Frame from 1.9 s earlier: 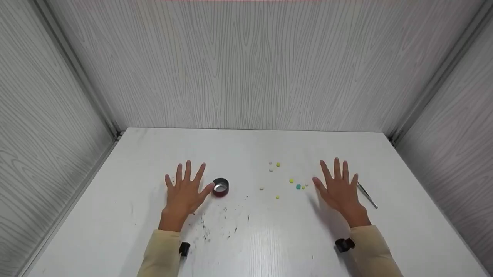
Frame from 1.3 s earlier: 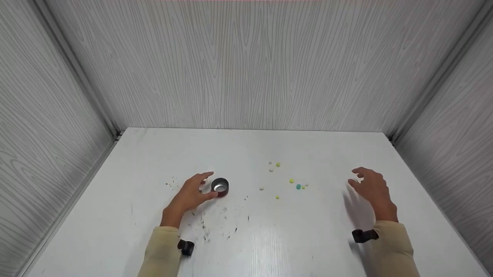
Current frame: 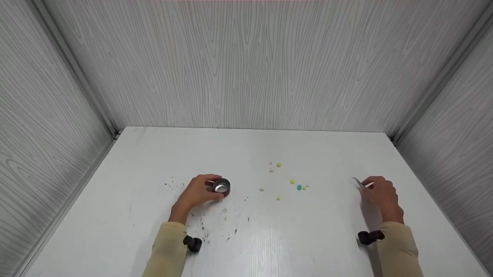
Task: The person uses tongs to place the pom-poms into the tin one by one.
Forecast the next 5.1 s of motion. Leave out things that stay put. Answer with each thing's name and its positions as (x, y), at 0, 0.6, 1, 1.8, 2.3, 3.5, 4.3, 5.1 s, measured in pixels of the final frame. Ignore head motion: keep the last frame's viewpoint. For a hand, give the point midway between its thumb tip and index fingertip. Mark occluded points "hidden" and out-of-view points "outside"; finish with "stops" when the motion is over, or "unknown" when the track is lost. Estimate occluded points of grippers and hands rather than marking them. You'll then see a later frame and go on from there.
metal tweezers: (364, 185) (336, 171) (320, 174) (306, 179) (306, 180) (284, 173) (245, 179) (243, 182)
yellow pom-pom: (292, 182) (292, 182) (292, 182) (292, 182) (292, 182) (269, 176) (231, 183) (218, 190)
right hand: (360, 183) (332, 168) (316, 170) (304, 175) (304, 176) (280, 171) (243, 176) (241, 177)

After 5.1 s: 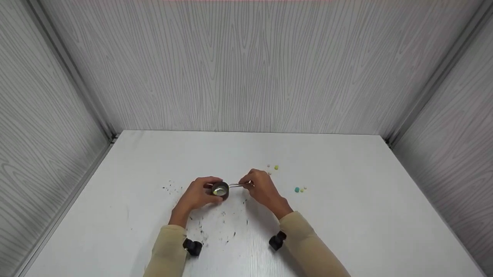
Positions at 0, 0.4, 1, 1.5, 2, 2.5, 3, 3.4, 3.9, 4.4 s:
metal tweezers: (241, 185) (250, 180) (266, 178) (273, 181) (275, 184) (274, 186) (273, 188) (273, 188) (269, 187) (257, 184)
cream pom-pom: (260, 192) (260, 192) (260, 192) (260, 192) (260, 192) (260, 192) (260, 192) (260, 192) (256, 191) (243, 187)
right hand: (239, 180) (247, 177) (262, 175) (268, 177) (270, 181) (270, 183) (270, 185) (269, 185) (266, 183) (253, 180)

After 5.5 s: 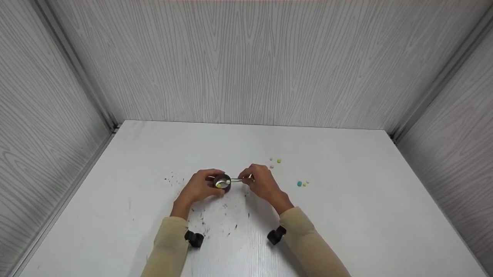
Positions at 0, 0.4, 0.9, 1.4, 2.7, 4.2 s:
metal tweezers: (242, 179) (243, 180) (255, 171) (275, 162) (284, 165) (261, 163)
cream pom-pom: (272, 166) (272, 166) (272, 166) (272, 166) (272, 167) (247, 166)
right hand: (238, 175) (240, 175) (251, 168) (271, 159) (281, 161) (258, 160)

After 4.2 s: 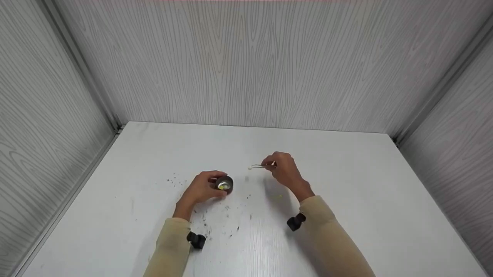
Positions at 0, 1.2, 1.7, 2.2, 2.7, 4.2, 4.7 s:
metal tweezers: (263, 165) (247, 174) (244, 178) (245, 177) (271, 164) (294, 162) (271, 163)
cream pom-pom: (250, 168) (233, 177) (230, 181) (226, 185) (226, 185) hidden hidden
yellow pom-pom: (281, 163) (281, 163) (281, 163) (281, 163) hidden (281, 164) (258, 165)
right hand: (261, 162) (245, 170) (242, 174) (244, 173) (267, 160) (292, 159) (268, 160)

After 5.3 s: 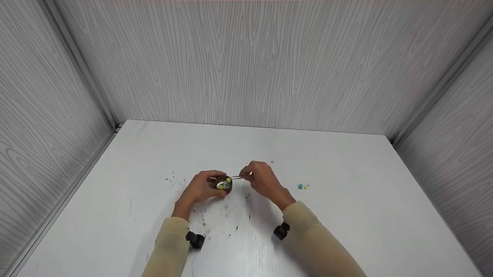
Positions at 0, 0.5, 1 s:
metal tweezers: (242, 177) (247, 174) (265, 173)
right hand: (240, 172) (245, 170) (262, 169)

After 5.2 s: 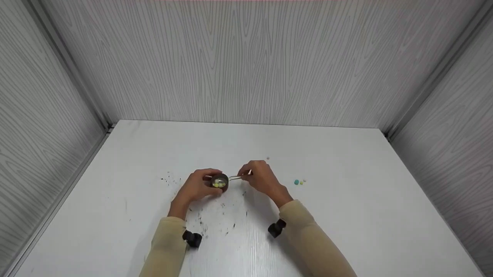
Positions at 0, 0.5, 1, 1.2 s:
metal tweezers: (240, 176) (250, 173) (266, 174) (271, 174)
right hand: (237, 172) (247, 170) (262, 170) (267, 170)

